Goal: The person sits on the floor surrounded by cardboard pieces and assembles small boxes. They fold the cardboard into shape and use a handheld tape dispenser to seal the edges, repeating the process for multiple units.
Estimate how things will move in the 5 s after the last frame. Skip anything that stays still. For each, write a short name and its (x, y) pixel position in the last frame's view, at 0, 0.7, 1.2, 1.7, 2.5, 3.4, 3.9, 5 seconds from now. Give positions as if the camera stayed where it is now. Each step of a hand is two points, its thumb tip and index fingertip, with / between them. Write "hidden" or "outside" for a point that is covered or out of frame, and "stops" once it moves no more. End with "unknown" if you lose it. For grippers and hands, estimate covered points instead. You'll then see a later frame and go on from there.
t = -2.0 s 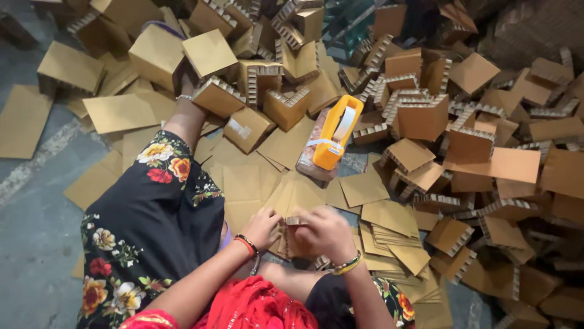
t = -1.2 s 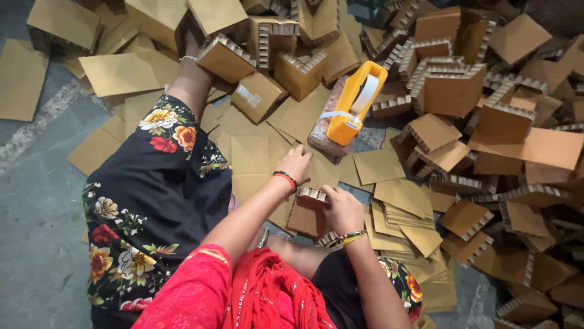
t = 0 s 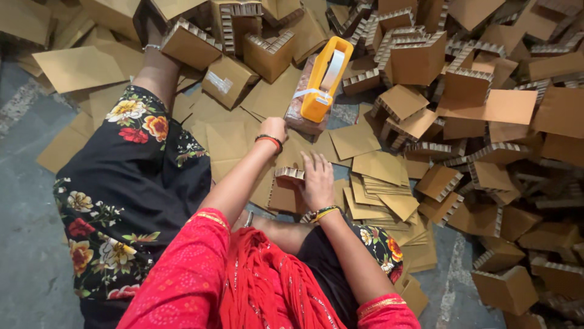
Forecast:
honeycomb cardboard corner piece: (287, 187) (285, 187) (286, 174) (279, 180) (271, 166) (275, 167) (269, 175) (270, 174)
flat square cardboard sheet: (380, 167) (380, 167) (362, 140) hidden hidden (273, 182) (264, 191) (266, 190)
left hand: (285, 131)/(284, 130) (283, 184)/(285, 166) (272, 168)/(280, 153) (269, 168)/(281, 156) (313, 196)/(322, 169) (270, 289)/(306, 248) (281, 204)/(311, 201) (294, 202)/(308, 209)
right hand: (298, 182)/(305, 152) (290, 184)/(294, 164) (355, 147)/(385, 137) (289, 189)/(289, 150) (284, 171)/(286, 154) stops

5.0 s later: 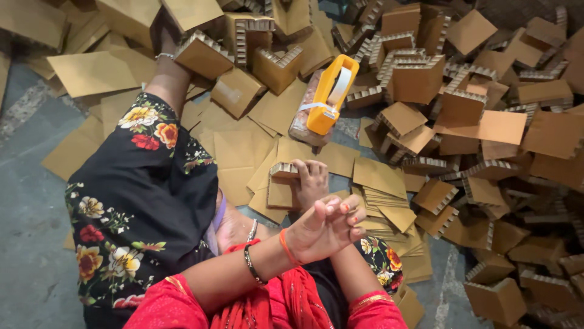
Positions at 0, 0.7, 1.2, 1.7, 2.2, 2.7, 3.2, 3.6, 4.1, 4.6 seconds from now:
honeycomb cardboard corner piece: (284, 179) (301, 191) (304, 180) (304, 180) (304, 180) (304, 180) (289, 171) (288, 172) (290, 164) (304, 159)
left hand: (315, 206)/(327, 214) (294, 123)/(317, 129) (293, 128)/(316, 122) (305, 129)/(320, 123) (310, 130)/(320, 125) (304, 123)/(320, 123) (279, 170)/(269, 147) (274, 174)/(267, 167) (283, 165)/(273, 145) (300, 165)/(297, 147)
right hand: (296, 180)/(294, 161) (306, 166)/(314, 158) (328, 145)/(328, 138) (314, 134)/(315, 130) (324, 130)/(322, 131) (309, 183)/(325, 142) (291, 184)/(305, 152) (305, 163)/(304, 150) (286, 176)/(301, 152) (300, 166)/(309, 157)

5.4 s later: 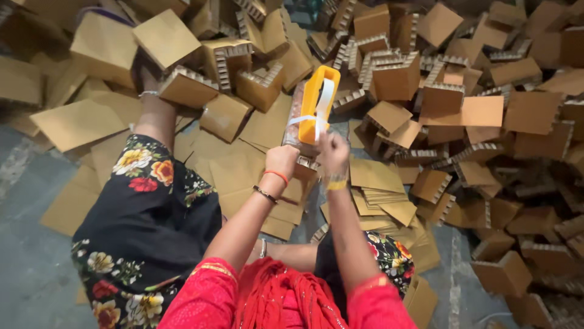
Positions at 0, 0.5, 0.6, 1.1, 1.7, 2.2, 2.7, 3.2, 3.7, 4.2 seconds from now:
honeycomb cardboard corner piece: (304, 170) (307, 169) (309, 167) (305, 192) (281, 160) (295, 184) (295, 178) (303, 172) (300, 168) (308, 172)
left hand: (291, 156)/(292, 159) (294, 157)/(294, 159) (294, 157)/(296, 160) (293, 186)/(300, 180) (272, 168)/(259, 160) (299, 187)/(296, 163) (291, 158)/(286, 164) (296, 152)/(289, 158) (297, 149)/(291, 154) (304, 158)/(296, 162)
right hand: (322, 137)/(321, 147) (301, 176)/(316, 174) (303, 167)/(316, 158) (307, 173)/(308, 173) (290, 185)/(301, 166) (303, 182)/(304, 167) (305, 163)/(305, 158) (329, 131)/(328, 143) (301, 175)/(311, 178) (308, 156)/(308, 157)

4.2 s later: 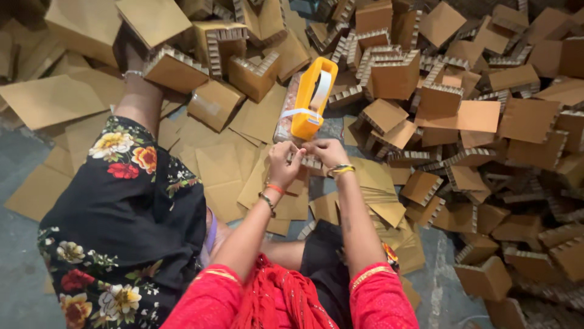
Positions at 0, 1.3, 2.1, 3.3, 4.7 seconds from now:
honeycomb cardboard corner piece: (308, 164) (291, 160) (308, 163) (298, 181) hidden
honeycomb cardboard corner piece: (391, 123) (391, 123) (391, 123) (391, 123) (361, 158)
left hand: (304, 151)/(296, 154) (283, 168)/(282, 143) (298, 150)/(303, 149) (290, 185)/(298, 176) (283, 196)/(297, 162)
right hand: (308, 150)/(306, 150) (329, 154)/(324, 155) (324, 119)/(325, 134) (305, 173)/(301, 174) (368, 157)/(384, 149)

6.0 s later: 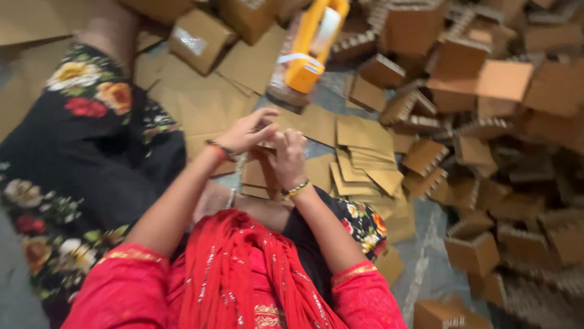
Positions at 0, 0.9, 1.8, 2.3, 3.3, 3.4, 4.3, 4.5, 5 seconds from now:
honeycomb cardboard corner piece: (263, 163) (271, 154) (279, 143) (282, 144) (271, 141) (272, 140) (288, 123) (295, 117) (296, 116)
flat square cardboard sheet: (364, 134) (365, 129) (313, 150) (272, 167) (270, 162) (272, 160) hidden hidden hidden
left hand: (275, 131)/(276, 117) (265, 146)/(273, 130) (267, 151)/(275, 128) (279, 153)/(279, 129) (269, 151)/(269, 142) (270, 148)/(269, 138) (278, 106)/(279, 109) (283, 101)/(284, 104) (283, 103)/(285, 103)
right hand: (262, 148)/(272, 138) (347, 137)/(361, 111) (284, 145)/(297, 130) (282, 151)/(290, 136) (278, 146)/(295, 126) (282, 142)/(297, 122) (333, 110)/(337, 107) (330, 69)/(326, 68) (301, 119)/(296, 131)

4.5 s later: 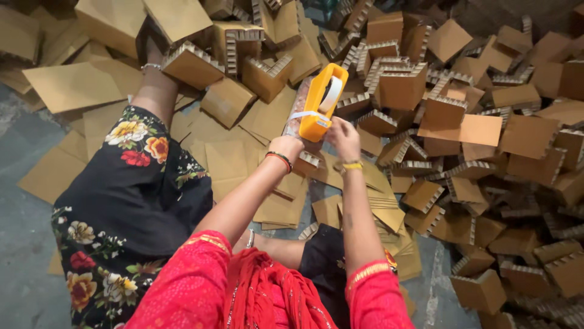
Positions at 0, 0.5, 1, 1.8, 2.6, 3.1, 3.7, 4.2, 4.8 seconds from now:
honeycomb cardboard corner piece: (305, 163) (306, 162) (308, 159) (295, 179) (295, 166) (300, 163) (306, 166) (306, 161) (309, 165)
left hand: (294, 149)/(294, 152) (294, 151)/(296, 151) (296, 150)/(296, 152) (281, 182)/(285, 175) (291, 147)/(293, 139) (300, 149)/(299, 146) (290, 153)/(290, 155) (293, 149)/(293, 152) (294, 153)/(295, 156)
right hand: (336, 122)/(332, 120) (311, 165)/(306, 176) (310, 160)/(318, 149) (314, 164)/(305, 164) (296, 171)/(300, 157) (316, 152)/(314, 154) (344, 131)/(338, 128) (311, 169)/(305, 178) (316, 134)/(316, 138)

